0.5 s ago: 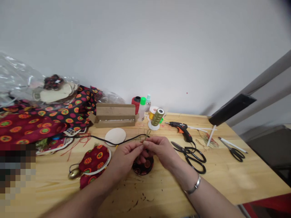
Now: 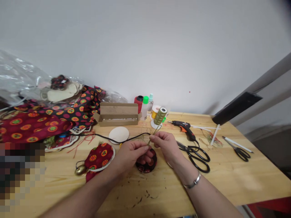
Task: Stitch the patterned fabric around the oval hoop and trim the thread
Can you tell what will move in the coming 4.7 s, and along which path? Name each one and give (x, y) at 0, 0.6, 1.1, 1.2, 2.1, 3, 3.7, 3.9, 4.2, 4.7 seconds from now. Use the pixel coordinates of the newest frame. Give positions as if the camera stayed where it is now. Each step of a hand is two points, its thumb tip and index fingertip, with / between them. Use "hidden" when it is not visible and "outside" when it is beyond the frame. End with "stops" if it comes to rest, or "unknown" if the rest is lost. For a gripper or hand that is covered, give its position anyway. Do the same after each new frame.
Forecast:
olive-gold thread loop: (153, 136) (154, 134) (166, 128) (164, 129) (162, 131) stops
left hand: (152, 147)/(152, 152) (153, 152)/(148, 157) (146, 149)/(148, 151) (143, 145)/(145, 146) (134, 138)/(138, 137) (135, 137)/(137, 135) (134, 136)/(136, 134) stops
right hand: (150, 136)/(154, 142) (151, 136)/(152, 142) (164, 129)/(165, 136) (165, 131)/(165, 138) (166, 133)/(165, 135) (162, 132)/(162, 136) (155, 137)/(152, 142) (137, 153)/(135, 146) (133, 155)/(137, 140) (119, 202)/(118, 177)

